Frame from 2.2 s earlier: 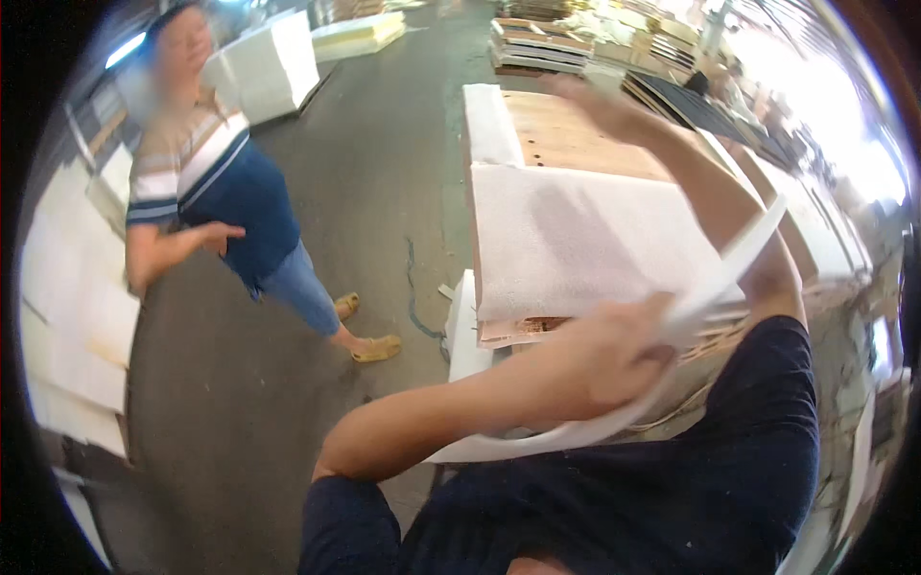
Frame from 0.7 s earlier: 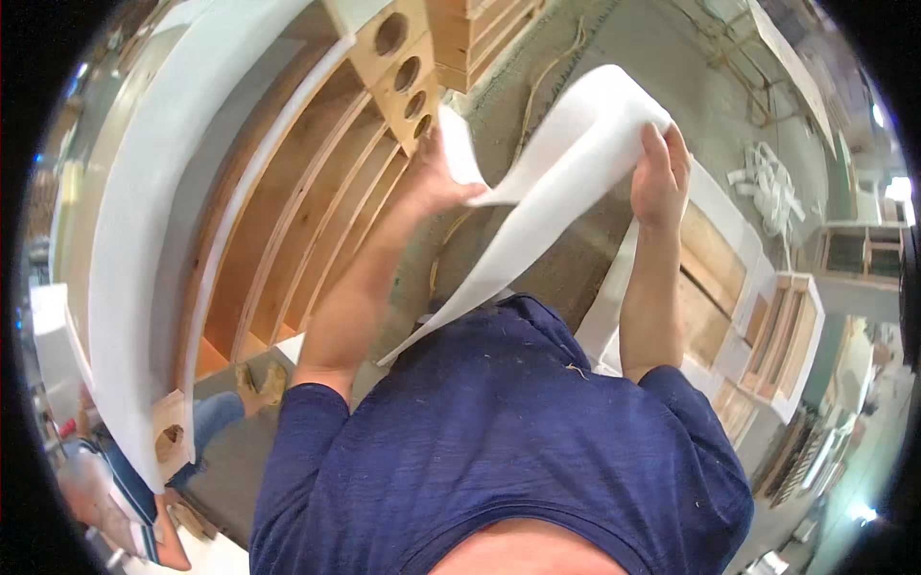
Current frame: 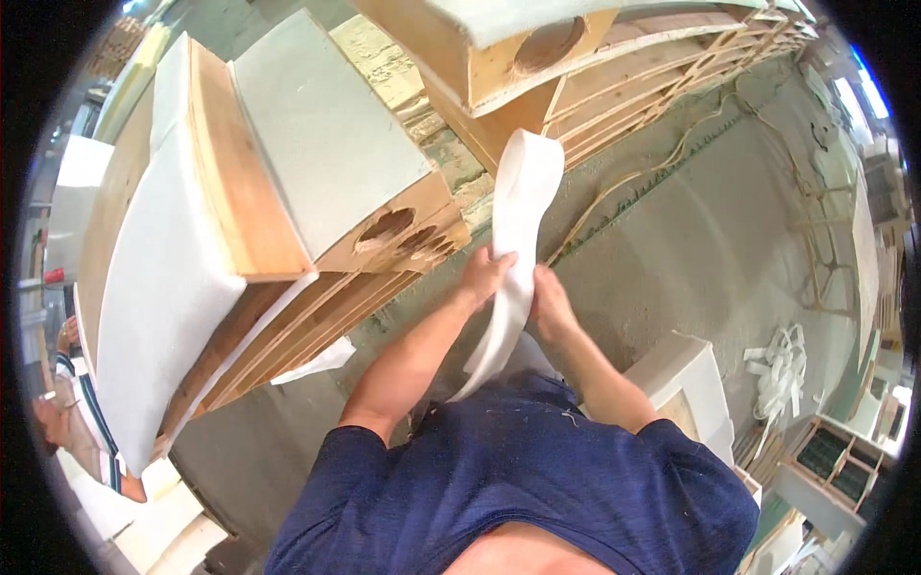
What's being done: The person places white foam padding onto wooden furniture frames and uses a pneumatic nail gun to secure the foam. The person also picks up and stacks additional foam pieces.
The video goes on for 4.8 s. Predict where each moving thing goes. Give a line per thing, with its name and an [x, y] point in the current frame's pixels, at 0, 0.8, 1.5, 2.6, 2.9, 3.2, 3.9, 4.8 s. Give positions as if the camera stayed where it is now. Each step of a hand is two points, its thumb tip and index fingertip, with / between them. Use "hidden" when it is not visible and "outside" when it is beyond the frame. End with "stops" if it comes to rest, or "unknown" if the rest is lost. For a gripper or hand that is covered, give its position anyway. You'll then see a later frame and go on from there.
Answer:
long white foam strip: [520, 223] [488, 190] [519, 213] [519, 213] [519, 213] [519, 213] [519, 213] hidden
metal pneumatic spray gun: hidden hidden [503, 526] [503, 526] [503, 526] [503, 526] [513, 510] outside
yellow and white twin hose: [604, 198] [604, 198] [604, 198] [604, 198] [604, 198] [604, 198] [604, 198] outside
left hand: [515, 256]/[515, 255] [485, 338]/[482, 329] [455, 379]/[457, 374] [432, 494]/[433, 486] [397, 479]/[399, 471] [396, 464]/[391, 461] [299, 502]/[294, 496] [362, 568]/[368, 560]
right hand: [535, 270]/[527, 268] [446, 136]/[452, 136] [502, 153]/[505, 157] [288, 445]/[290, 438] [305, 535]/[304, 533] outside [496, 511]/[512, 512] outside

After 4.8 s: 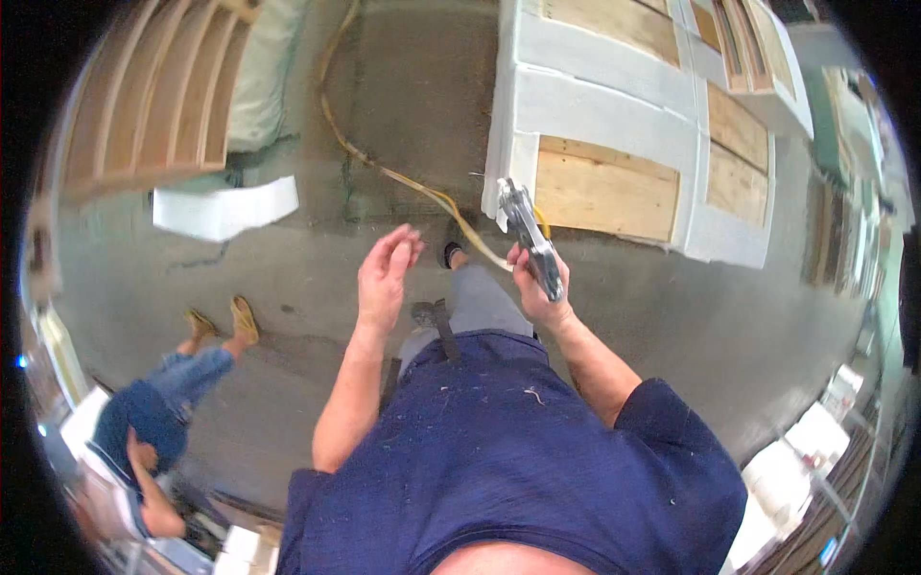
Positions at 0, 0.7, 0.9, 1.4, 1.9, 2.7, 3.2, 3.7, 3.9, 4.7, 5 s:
metal pneumatic spray gun: [530, 241] [470, 390] [413, 352] [296, 299] [138, 434] hidden [60, 390] [57, 391] [61, 395] [73, 395] [75, 385]
yellow and white twin hose: [482, 247] [341, 419] [366, 398] [307, 391] [215, 420] [170, 457] [149, 424] [148, 422] [169, 425] [168, 404] [159, 408]
left hand: [401, 251]/[405, 235] [351, 429]/[348, 404] [319, 388]/[322, 366] [253, 378]/[257, 364] [204, 333]/[208, 314] [270, 380]/[273, 359] [225, 370]/[232, 357] [216, 372]/[223, 362] [243, 374]/[246, 361] [234, 356]/[237, 346] [229, 363]/[232, 355]
right hand: [517, 260]/[519, 256] [438, 420]/[431, 399] [400, 381]/[400, 379] [300, 341]/[297, 317] [150, 475]/[138, 432] unknown

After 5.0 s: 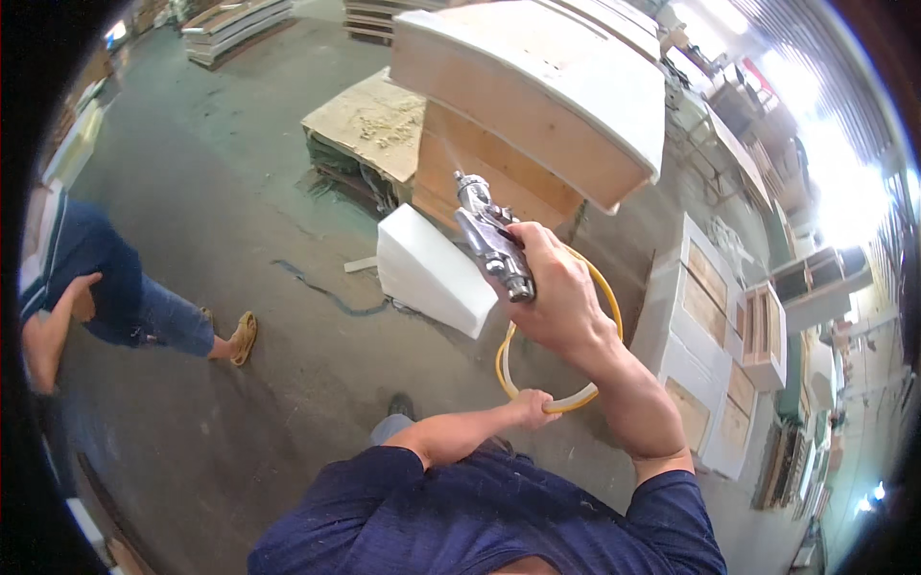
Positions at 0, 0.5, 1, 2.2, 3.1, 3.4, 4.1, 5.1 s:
metal pneumatic spray gun: [492, 237] [665, 352] [739, 320] [728, 324] [819, 238] [769, 200] [706, 109] [701, 114]
yellow and white twin hose: [564, 404] [596, 445] [638, 427] [662, 407] [708, 269] [698, 251] [688, 185] [685, 179]
left hand: [559, 417]/[546, 413] [564, 450]/[553, 439] [585, 433]/[572, 428] [610, 422]/[598, 421] [624, 304]/[614, 300] [605, 285]/[597, 284] [630, 231]/[626, 233] [645, 236]/[641, 238]
right hand: [495, 269]/[513, 230] [659, 372]/[675, 353] [733, 336]/[731, 327] [727, 342]/[728, 327] [828, 238]/[823, 223] [772, 202]/[764, 196] [706, 113]/[703, 114] [703, 120]/[700, 116]

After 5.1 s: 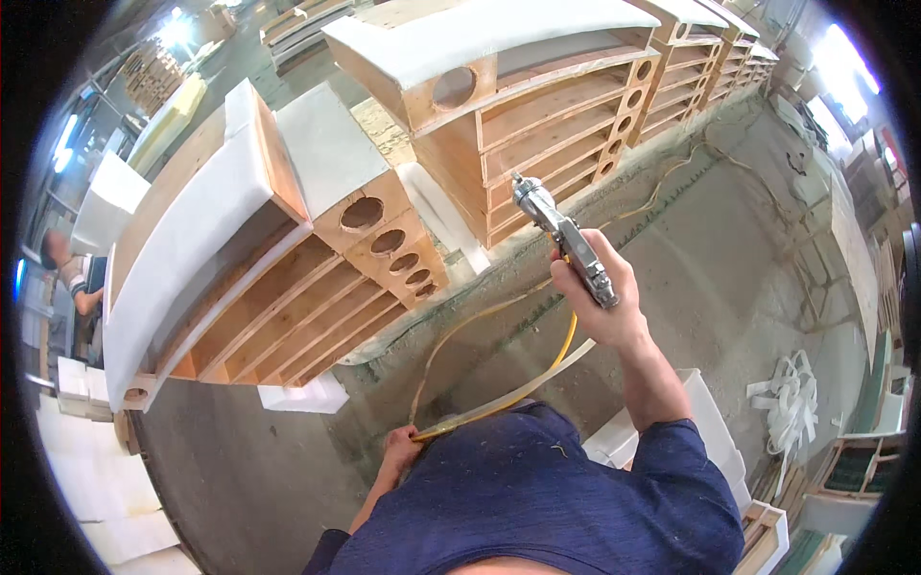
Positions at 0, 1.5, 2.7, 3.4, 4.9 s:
metal pneumatic spray gun: [564, 239] [279, 127] [327, 154] [406, 109] [498, 216]
yellow and white twin hose: [504, 401] [367, 356] [378, 344] [475, 350] [495, 374]
left hand: [423, 440]/[416, 439] [372, 392]/[366, 391] [360, 387]/[353, 389] [424, 442]/[418, 438] [443, 444]/[437, 441]
right hand: [554, 268]/[561, 247] [271, 147]/[295, 129] [313, 186]/[330, 168] [403, 128]/[410, 124] [519, 238]/[500, 209]

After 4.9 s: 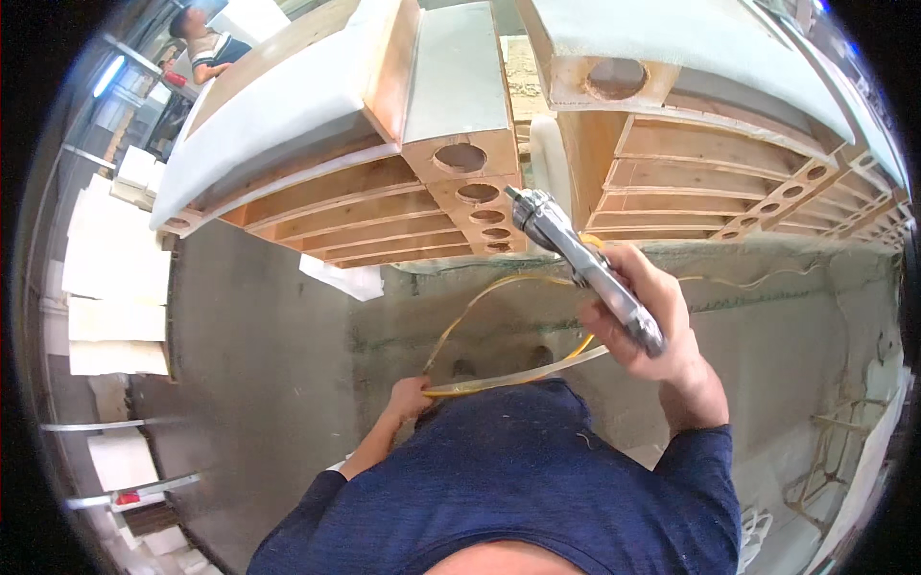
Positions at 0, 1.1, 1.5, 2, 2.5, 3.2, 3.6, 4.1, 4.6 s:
metal pneumatic spray gun: [583, 267] [590, 223] [872, 347] [901, 279] hidden [895, 262] [888, 274] [890, 262] [864, 138]
yellow and white twin hose: [504, 379] [512, 390] [701, 410] [794, 340] [819, 312] [826, 330] [823, 338] [821, 323] [818, 256]
left hand: [430, 396]/[427, 390] [415, 393]/[409, 387] [569, 361]/[556, 356] [678, 318]/[663, 312] [715, 303]/[705, 298] [728, 336]/[721, 331] [731, 333]/[725, 329] [721, 331]/[714, 327] [726, 277]/[714, 278]
right hand: [589, 305]/[590, 261] [575, 260]/[582, 228] [861, 344]/[857, 342] [896, 276]/[891, 278] [900, 258]/[895, 260] [893, 270]/[891, 268] [887, 280]/[884, 280] [888, 268]/[888, 262] [863, 144]/[863, 146]

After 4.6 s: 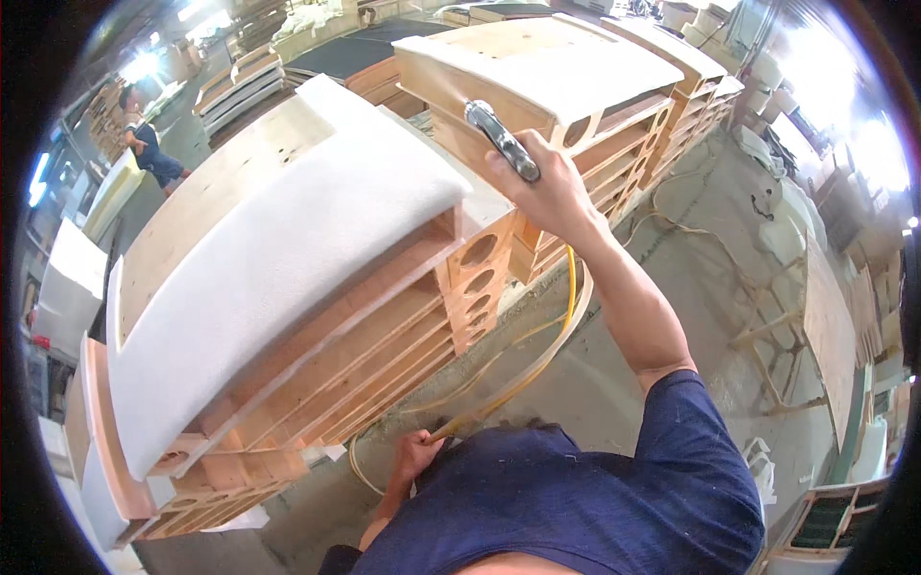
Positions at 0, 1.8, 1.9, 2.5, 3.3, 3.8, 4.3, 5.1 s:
metal pneumatic spray gun: [501, 139] [588, 161] [593, 170] [563, 149] [629, 232] [641, 255] [615, 314] [728, 255]
yellow and white twin hose: [515, 385] [592, 371] [592, 374] [597, 371] [614, 371] [605, 386] [581, 438] [661, 375]
left hand: [443, 440]/[431, 448] [513, 478]/[500, 483] [514, 480]/[502, 484] [529, 481]/[517, 484] [534, 464]/[523, 469] [512, 466]/[500, 463] [491, 494]/[483, 489] [553, 436]/[545, 435]
right hand: [497, 159]/[513, 152] [596, 183]/[584, 172] [602, 191]/[589, 179] [567, 165]/[560, 164] [642, 252]/[627, 234] [648, 273]/[641, 247] [618, 343]/[619, 313] [728, 274]/[725, 257]

